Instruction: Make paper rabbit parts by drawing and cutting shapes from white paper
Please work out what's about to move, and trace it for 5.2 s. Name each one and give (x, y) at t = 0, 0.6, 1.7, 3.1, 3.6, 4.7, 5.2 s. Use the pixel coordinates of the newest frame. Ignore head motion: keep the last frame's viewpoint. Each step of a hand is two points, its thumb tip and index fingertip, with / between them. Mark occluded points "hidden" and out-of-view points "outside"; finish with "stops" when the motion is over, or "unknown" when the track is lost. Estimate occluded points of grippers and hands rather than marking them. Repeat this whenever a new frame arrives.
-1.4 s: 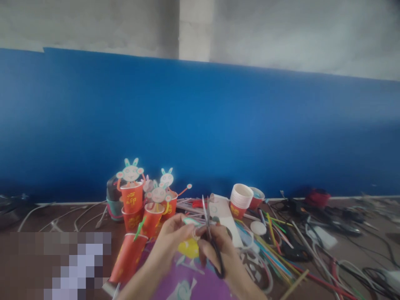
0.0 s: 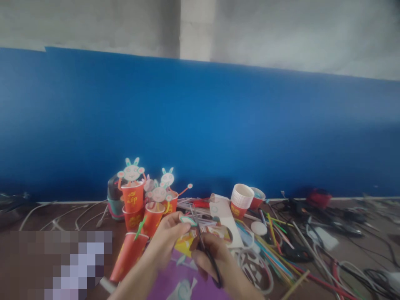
black-handled scissors: (203, 247) (203, 244) (224, 230) (229, 230) (210, 237) (210, 234) (209, 233)
white paper sheet with cut-out holes: (226, 219) (226, 219) (222, 211) (191, 196) stops
small green-outlined paper cutout: (189, 221) (187, 219) (181, 263) stops
left hand: (193, 224)/(188, 224) (191, 225)/(188, 224) (175, 256)/(177, 258) (189, 217)/(187, 219) (191, 216)/(191, 206) (193, 218)/(192, 207) (194, 218)/(194, 211)
right hand: (189, 251)/(195, 254) (188, 254)/(197, 258) (227, 230)/(222, 225) (222, 222)/(222, 211) (194, 240)/(195, 240) (198, 233)/(201, 244) (198, 233)/(201, 243)

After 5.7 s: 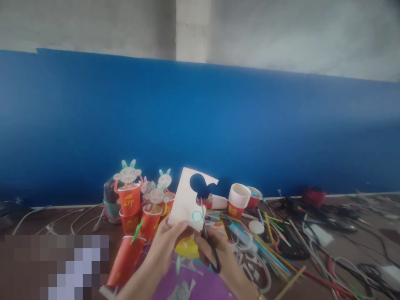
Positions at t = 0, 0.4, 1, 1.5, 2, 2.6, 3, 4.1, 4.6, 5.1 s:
black-handled scissors: (206, 235) (205, 235) (204, 236) (203, 238) stops
white paper sheet with cut-out holes: (189, 199) (189, 200) (188, 201) (188, 201) (189, 200) (190, 200) (190, 200) (191, 200) (193, 201) (200, 201)
left hand: (191, 221)/(191, 210) (190, 221)/(190, 209) (190, 219)/(190, 208) (194, 219)/(193, 207) (193, 218)/(195, 209) (192, 219)/(194, 210) (190, 220)/(193, 209) (185, 224)/(188, 211) (187, 223)/(187, 216) (193, 219)/(192, 220)
right hand: (195, 234)/(200, 247) (195, 235)/(201, 248) (190, 239)/(198, 247) (189, 241)/(196, 248) (189, 244)/(196, 249) (189, 246)/(197, 250) (189, 249)/(198, 253) (188, 251)/(195, 258) (187, 254)/(194, 258) (186, 246)/(194, 253)

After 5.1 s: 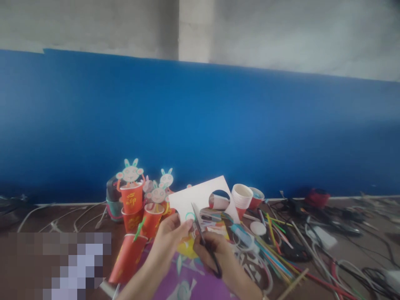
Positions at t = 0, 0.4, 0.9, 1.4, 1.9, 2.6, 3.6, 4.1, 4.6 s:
white paper sheet with cut-out holes: (202, 201) (205, 205) (205, 206) (207, 209) (209, 212) (211, 215) (213, 220) (211, 225) (208, 229)
left hand: (195, 218)/(194, 220) (197, 221)/(195, 227) (196, 222)/(193, 230) (195, 223)/(189, 231) (193, 222)/(188, 229) (195, 219)/(194, 225) (197, 223)/(196, 223) (196, 227)/(196, 224) (193, 228)/(192, 227)
right hand: (188, 245)/(196, 252) (188, 244)/(197, 249) (188, 247)/(197, 252) (190, 247)/(199, 253) (190, 249)/(197, 256) (189, 247)/(197, 254) (190, 251)/(197, 257) (193, 256)/(196, 258) (196, 257)/(199, 260)

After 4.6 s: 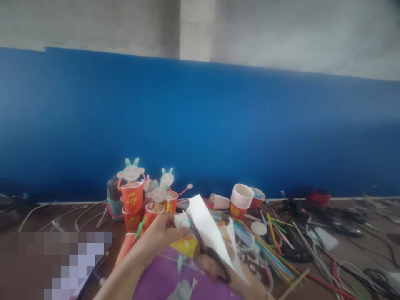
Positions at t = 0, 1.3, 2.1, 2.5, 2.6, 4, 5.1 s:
white paper sheet with cut-out holes: (209, 229) (211, 221) (212, 221) stops
left hand: (195, 228)/(194, 227) (200, 226)/(199, 229) (202, 223)/(203, 230) (202, 222)/(198, 233) (202, 222)/(199, 233) (200, 224)/(198, 233) (199, 224)/(201, 230)
right hand: (197, 257)/(200, 260) (190, 250)/(190, 255) (189, 246)/(197, 255) (189, 247)/(198, 254) (190, 246)/(199, 254) (189, 252)/(196, 250) (189, 250)/(198, 251)

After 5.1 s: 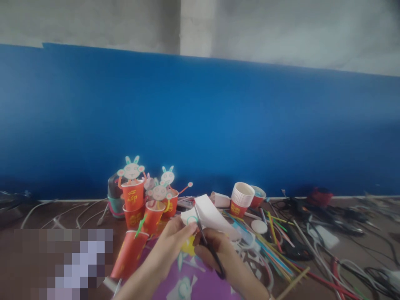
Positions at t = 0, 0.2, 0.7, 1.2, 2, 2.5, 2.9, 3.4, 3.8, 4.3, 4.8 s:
left hand: (199, 222)/(201, 228) (198, 221)/(202, 223) (198, 222)/(201, 227) (198, 221)/(200, 226) (200, 221)/(201, 225) (197, 222)/(197, 223) (195, 220)/(192, 227) (197, 219)/(197, 227) (198, 220)/(194, 232) (198, 220)/(197, 229) (199, 221)/(202, 223)

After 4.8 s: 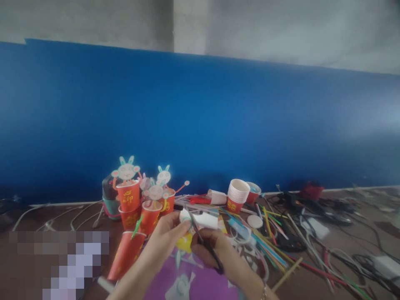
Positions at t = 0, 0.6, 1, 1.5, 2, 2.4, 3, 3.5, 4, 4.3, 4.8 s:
left hand: (195, 220)/(197, 221) (194, 221)/(195, 225) (195, 218)/(195, 220) (195, 222)/(195, 225) (194, 226)/(195, 229) (194, 226)/(198, 225) (195, 224)/(197, 223) (194, 224)/(198, 223) (194, 225)/(198, 224) (194, 224)/(197, 223) (194, 227)/(196, 227)

